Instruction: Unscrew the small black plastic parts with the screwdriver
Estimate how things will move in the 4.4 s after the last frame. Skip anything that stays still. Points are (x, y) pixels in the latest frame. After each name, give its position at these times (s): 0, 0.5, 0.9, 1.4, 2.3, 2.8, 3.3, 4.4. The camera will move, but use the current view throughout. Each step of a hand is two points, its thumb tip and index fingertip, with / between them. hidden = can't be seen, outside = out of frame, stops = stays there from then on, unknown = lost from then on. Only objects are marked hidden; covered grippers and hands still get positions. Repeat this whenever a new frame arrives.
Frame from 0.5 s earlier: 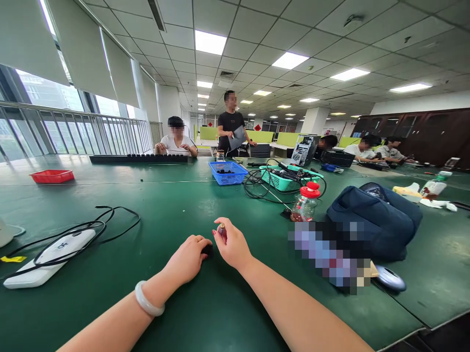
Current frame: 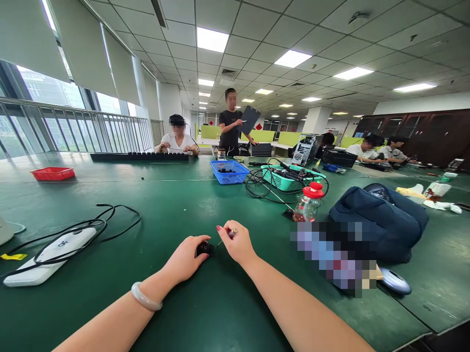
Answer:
slim silver screwdriver: (227, 238) (230, 230) (229, 234) (228, 234) (229, 233) (229, 233) (226, 228) (223, 228)
left hand: (206, 254)/(210, 239) (209, 251)/(209, 240) (198, 235)/(201, 242) (207, 251)/(211, 242) stops
right hand: (220, 226)/(227, 239) (231, 214)/(232, 231) (234, 214)/(230, 233) (230, 216)/(227, 235) (231, 213)/(229, 233) (231, 212)/(231, 229) (230, 215)/(232, 210) (226, 222)/(225, 211)

